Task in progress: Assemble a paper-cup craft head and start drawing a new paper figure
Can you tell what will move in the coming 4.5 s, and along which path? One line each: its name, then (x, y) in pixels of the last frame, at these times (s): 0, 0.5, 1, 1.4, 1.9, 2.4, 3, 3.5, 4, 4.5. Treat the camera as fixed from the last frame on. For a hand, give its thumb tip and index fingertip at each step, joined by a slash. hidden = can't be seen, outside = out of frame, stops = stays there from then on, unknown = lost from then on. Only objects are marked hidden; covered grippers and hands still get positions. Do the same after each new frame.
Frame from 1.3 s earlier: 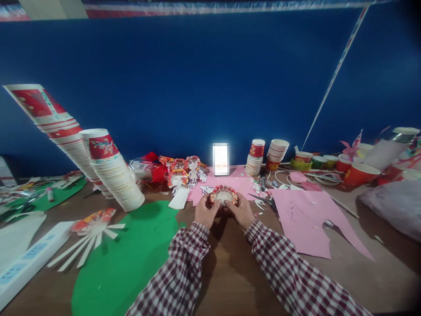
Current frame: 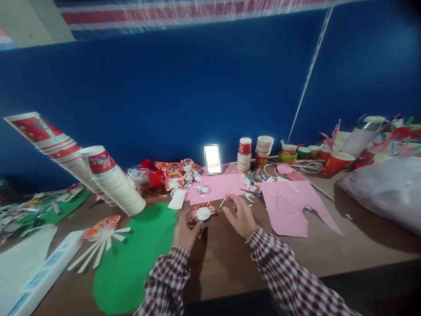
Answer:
white paper-cup wall piece: (177, 199) (177, 198) (170, 197) (177, 246) (179, 242) (179, 242) (216, 244) (218, 236) stops
paper figure cutout with purple outlines: (203, 190) (203, 190) (203, 190) (203, 190) (203, 190) (203, 187) (224, 204) (226, 237) (222, 241) (222, 240)
left hand: (202, 221)/(191, 210) (175, 204)/(169, 197) (171, 204)/(169, 206) (175, 256)/(178, 254) (175, 254)/(180, 252) (175, 253)/(180, 252) (209, 248)/(210, 236) (212, 249)/(212, 245) (213, 252)/(216, 240) (214, 254)/(217, 243)
right hand: (227, 207)/(227, 197) (271, 261)/(266, 246) (246, 237)/(239, 227) (209, 190)/(208, 186) (204, 184)/(207, 187) (203, 182)/(207, 184) (227, 202)/(232, 205) (233, 232)/(238, 236) (227, 235)/(230, 238) (226, 236)/(230, 237)

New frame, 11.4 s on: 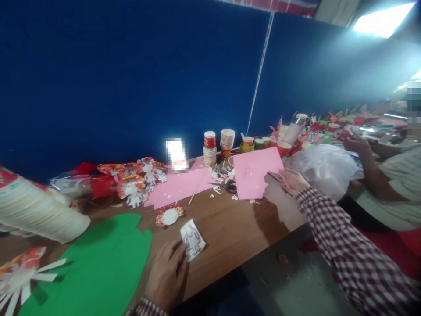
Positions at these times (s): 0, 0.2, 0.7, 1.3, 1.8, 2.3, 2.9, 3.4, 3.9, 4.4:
white paper-cup wall piece: (192, 237) (192, 237) (192, 237) (192, 237) (192, 237) (192, 237) (195, 239) (206, 214) stops
paper figure cutout with purple outlines: (192, 241) (192, 241) (192, 241) (192, 241) (192, 241) (191, 236) (196, 236) (208, 212) (210, 207) (196, 233)
pink paper sheet with cut-out notch: (257, 171) (250, 165) stops
white paper-cup wall piece: (241, 177) (241, 178) (240, 179) (238, 165) (225, 187) (182, 269) (160, 272) (163, 272) (174, 268) (181, 263)
small thin pen: hidden hidden hidden hidden hidden (163, 279) (144, 288) (148, 285) (158, 288) (172, 293)
left hand: (186, 258)/(188, 244) (185, 257)/(188, 244) (185, 257)/(188, 244) (186, 257)/(188, 244) (184, 259)/(186, 243) (172, 275)/(172, 256) (153, 281)/(156, 263) (154, 282)/(158, 269) (165, 281)/(168, 264) (182, 283)/(181, 270)
right hand: (278, 171)/(275, 175) (266, 164)/(263, 169) (247, 181)/(246, 178) (249, 165)/(247, 164) (236, 182)/(234, 182) (201, 230)/(192, 229) (198, 243)/(194, 224) (213, 201)/(213, 200) (215, 200)/(216, 202) (203, 226)/(205, 230)

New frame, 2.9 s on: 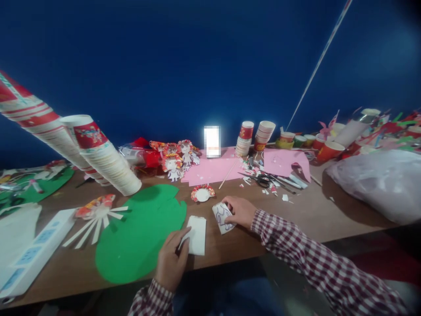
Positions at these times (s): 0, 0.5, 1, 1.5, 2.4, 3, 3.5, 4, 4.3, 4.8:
white paper-cup wall piece: (224, 219) (236, 200) stops
paper figure cutout with purple outlines: (224, 217) (237, 199) (239, 195) (227, 213) (213, 232) (209, 231) stops
white paper-cup wall piece: (196, 235) (197, 236) (206, 236) (213, 234) (211, 226) stops
small thin pen: (182, 243) (184, 242) (192, 248) (203, 255) (203, 238) (204, 248) stops
left hand: (189, 240)/(191, 228) (189, 241)/(192, 233) (198, 244)/(200, 232) (212, 251)/(211, 240) (212, 247)/(213, 236) (211, 248)/(207, 240) (211, 250)/(208, 239) (205, 252)/(205, 246) stops
right hand: (226, 223)/(223, 205) (244, 189)/(244, 189) (246, 189)/(246, 191) (236, 208)/(236, 212) (224, 234)/(222, 229) (218, 242)/(209, 233) (219, 243)/(209, 233) (222, 242)/(210, 234) (220, 244)/(208, 234) (220, 246)/(208, 235)

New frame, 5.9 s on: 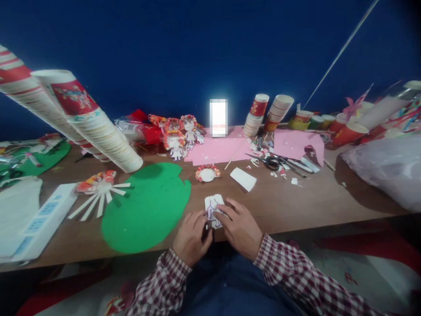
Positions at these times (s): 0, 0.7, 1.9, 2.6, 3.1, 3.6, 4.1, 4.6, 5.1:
small thin pen: (208, 226) (207, 206) (207, 202) (207, 201) hidden hidden hidden hidden hidden
left hand: (209, 228)/(210, 224) (209, 210)/(213, 204) (207, 202)/(210, 199) (207, 200)/(211, 199) (206, 203)/(214, 200) (210, 204)/(215, 200) (200, 203)/(208, 197) (209, 223)/(218, 219) (211, 226)/(216, 222)

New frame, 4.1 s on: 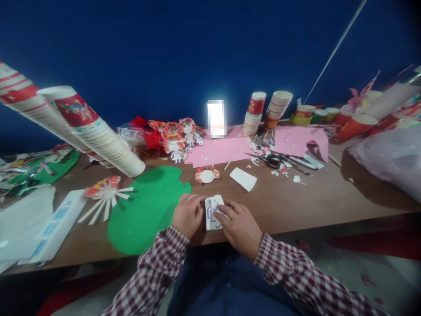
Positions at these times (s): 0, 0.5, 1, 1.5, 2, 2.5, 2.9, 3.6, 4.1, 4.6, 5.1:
left hand: (200, 204)/(208, 198) (209, 224)/(217, 220) (211, 227)/(216, 223) (211, 227)/(217, 223) (211, 227)/(216, 222) (211, 227)/(216, 222) (211, 227)/(216, 221) (212, 228)/(217, 218) (211, 228)/(217, 218) (212, 228)/(217, 216) (206, 217)/(213, 210)

